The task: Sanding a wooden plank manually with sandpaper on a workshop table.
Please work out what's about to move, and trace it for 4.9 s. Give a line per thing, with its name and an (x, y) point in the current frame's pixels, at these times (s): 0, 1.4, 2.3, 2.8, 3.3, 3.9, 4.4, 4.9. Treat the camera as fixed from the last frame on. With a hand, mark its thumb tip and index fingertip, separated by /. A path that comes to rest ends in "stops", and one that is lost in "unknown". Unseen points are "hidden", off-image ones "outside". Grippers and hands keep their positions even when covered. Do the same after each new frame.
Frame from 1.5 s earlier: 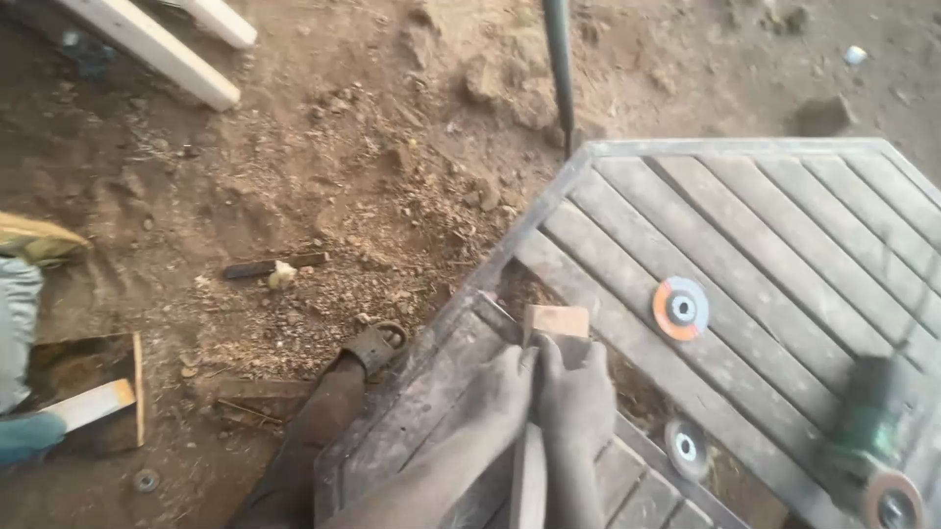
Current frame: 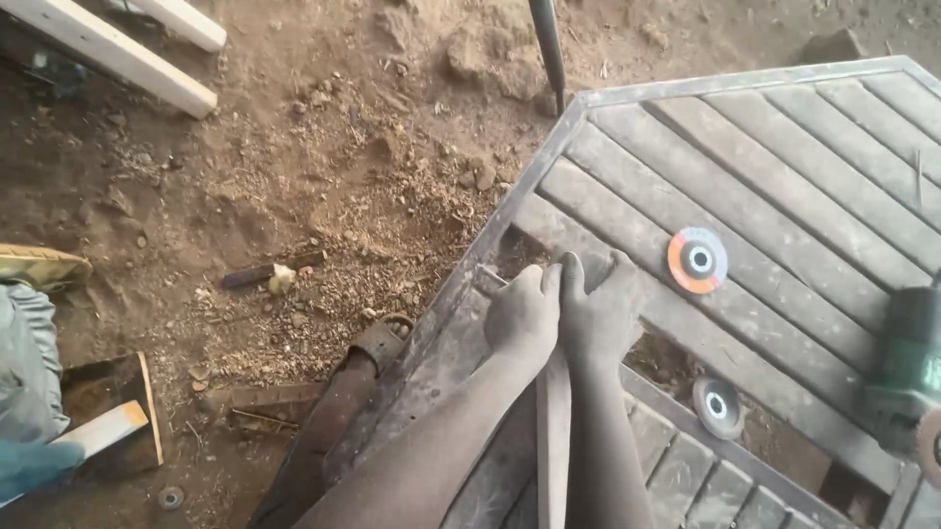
long pale wooden plank: (554, 404) (569, 387) (572, 396) (576, 382) (570, 385) stops
dark piece of sandpaper: (585, 273) (610, 343) (612, 454) (602, 447) (602, 385) (586, 394) (587, 326) (582, 313)
left hand: (555, 264)/(546, 291) (563, 264)/(542, 265) (555, 266)/(540, 273) (556, 267)/(538, 270) (554, 266)/(537, 274) (549, 270)/(532, 266) (555, 269)/(539, 267) (557, 269)/(541, 265)
right hand: (570, 253)/(616, 252) (597, 318)/(622, 334) (618, 420)/(639, 436) (604, 413)/(621, 440) (606, 352)/(619, 375) (587, 355)/(610, 383) (593, 285)/(619, 312) (595, 272)/(616, 297)

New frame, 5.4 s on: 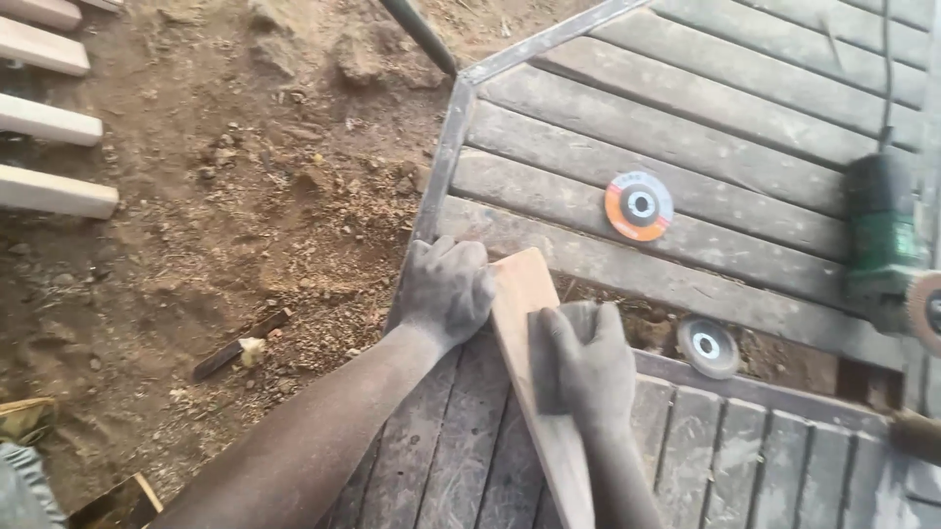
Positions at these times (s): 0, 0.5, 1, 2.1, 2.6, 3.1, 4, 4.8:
long pale wooden plank: (541, 404) (561, 424) (552, 429) (544, 391) (551, 389) (548, 376) (547, 369) (548, 362)
dark piece of sandpaper: (559, 353) outside (588, 388) (547, 395) (563, 433) (550, 392) (547, 390) (555, 386)
left hand: (492, 272)/(476, 272) (482, 277)/(475, 277) (489, 271)/(472, 272) (470, 250)/(471, 263) (459, 241)/(469, 252) stops
right hand: (548, 309)/(581, 326) (614, 506)/(629, 513) (581, 355)/(609, 350) (522, 419)/(524, 384) (548, 481)/(533, 419) (538, 441)/(524, 376) (524, 445)/(516, 376) (549, 449)/(524, 367)

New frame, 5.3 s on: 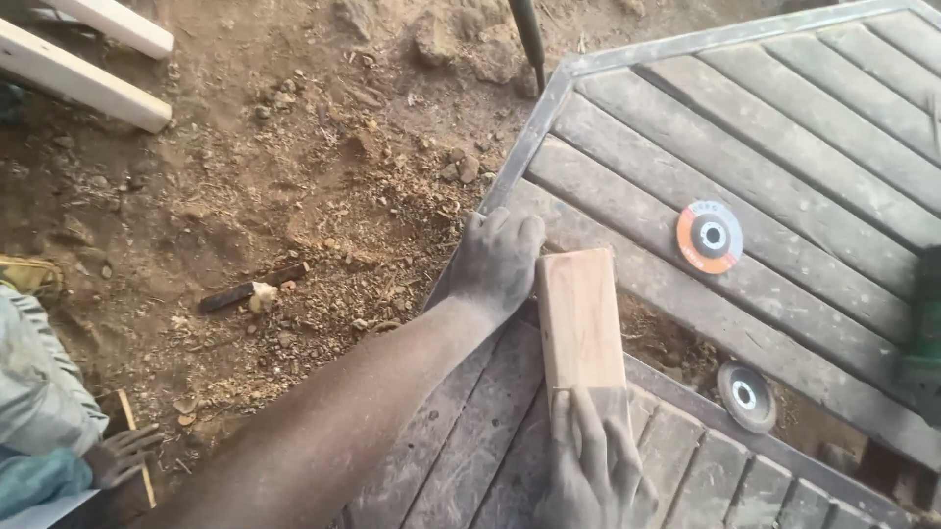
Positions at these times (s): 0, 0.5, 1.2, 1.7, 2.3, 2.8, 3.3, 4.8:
long pale wooden plank: (585, 375) (585, 383) (587, 495) outside outside outside outside outside
dark piece of sandpaper: (591, 411) (581, 299) (587, 344) (591, 377) outside outside outside outside
left hand: (526, 229)/(529, 246) (529, 226)/(531, 246) (530, 240)/(516, 241) (528, 230)/(510, 230) (680, 392)/(641, 383) (673, 386)/(639, 378) (664, 386)/(636, 379) (668, 394)/(639, 384)
right hand: (584, 448)/(566, 392) (557, 326)/(552, 267) (539, 420)/(571, 378) (530, 380)/(568, 364) outside outside outside outside

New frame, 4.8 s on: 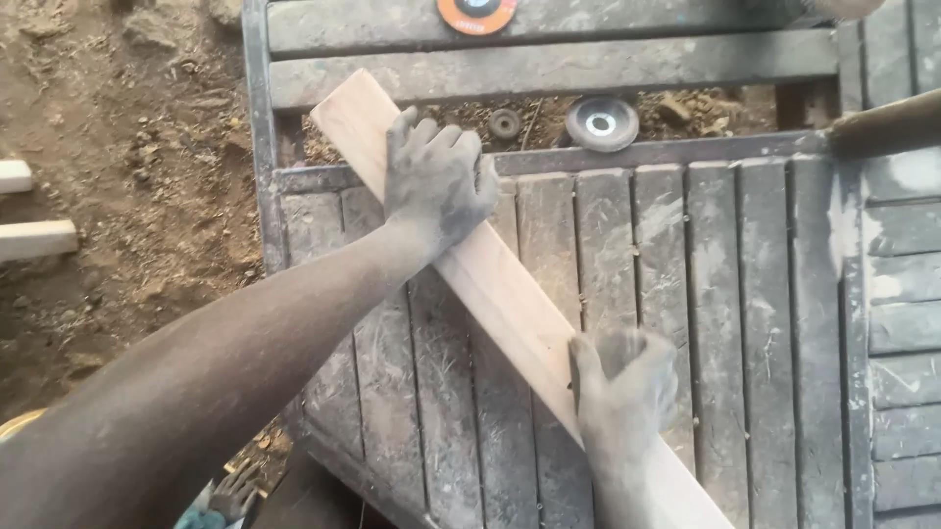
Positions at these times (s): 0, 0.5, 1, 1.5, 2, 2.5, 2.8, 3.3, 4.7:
long pale wooden plank: (522, 316) (515, 311) (510, 299) (505, 299) (523, 311) (593, 399) (590, 401) (587, 400) (560, 353)
dark piece of sandpaper: (615, 356) (582, 332) (583, 358) (567, 326) (583, 366) (661, 445) (668, 436) (657, 440) (450, 212)
left hand: (489, 157)/(472, 167) (489, 156)/(473, 163) (489, 152)/(472, 156) (486, 156)/(470, 161) (484, 156)/(471, 161) (487, 156)/(467, 164) (484, 146)/(463, 171) (481, 149)/(463, 162) (423, 54)/(400, 75)
right hand: (578, 339)/(632, 340) (543, 323)/(598, 313) (548, 348)/(616, 349) (530, 316)/(585, 314) (552, 357)/(624, 341) (659, 423)/(688, 427) (664, 413)/(690, 420) (662, 418)/(683, 422) (439, 169)/(484, 148)

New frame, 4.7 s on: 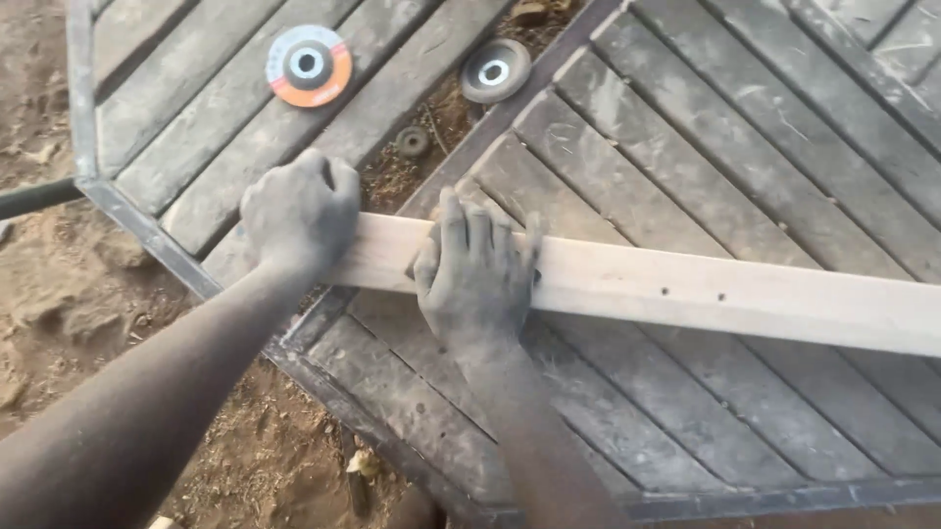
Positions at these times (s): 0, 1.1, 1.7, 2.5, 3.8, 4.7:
long pale wooden plank: (647, 287) (577, 289) (658, 286) (647, 290) (653, 286) (661, 290)
dark piece of sandpaper: (468, 262) (697, 270) (578, 273) (568, 284) (522, 291) (496, 237)
left hand: (333, 162)/(328, 192) (260, 158)/(277, 173) (284, 148)/(297, 164) (302, 142)/(305, 171) (283, 131)/(283, 158) (300, 125)/(298, 163)
right hand: (430, 237)/(448, 189) (711, 221)/(720, 216) (611, 233)/(597, 204) (604, 235)/(607, 214) (532, 243)/(514, 230) (438, 178)/(445, 186)

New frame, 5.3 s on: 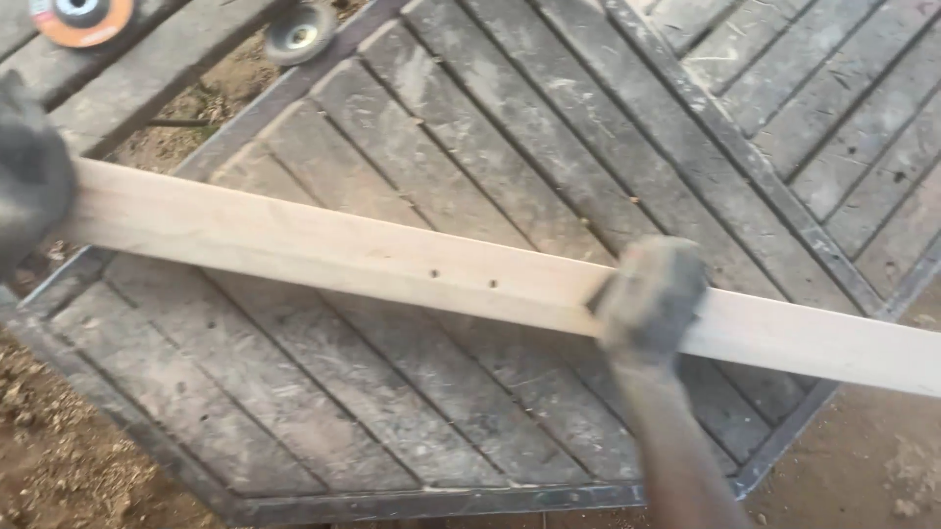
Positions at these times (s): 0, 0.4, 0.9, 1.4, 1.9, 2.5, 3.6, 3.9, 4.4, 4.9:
long pale wooden plank: (493, 282) (475, 280) (477, 279) (471, 282) (450, 275) (488, 277) (481, 281) (476, 274) (393, 224) (299, 209)
dark piece of sandpaper: (625, 294) (644, 306) (742, 310) (484, 282) (488, 287) (429, 269) (595, 282) (599, 287) (554, 252) (343, 225)
left hand: (73, 77)/(72, 126) (150, 110)/(147, 167) (151, 113)/(152, 166) (167, 120)/(157, 150) (183, 120)/(160, 144) (186, 119)/(161, 135) (160, 116)/(153, 146) (310, 153)/(277, 165) (438, 248)/(454, 225) (218, 68)/(203, 107)
right hand: (643, 250)/(635, 260) (675, 290)/(661, 291) (771, 278)/(776, 260) (510, 239)/(495, 247) (508, 245)/(496, 261) (410, 253)/(411, 243) (606, 232)/(599, 240) (597, 236)/(603, 246) (554, 201)/(568, 207) (294, 168)/(316, 170)

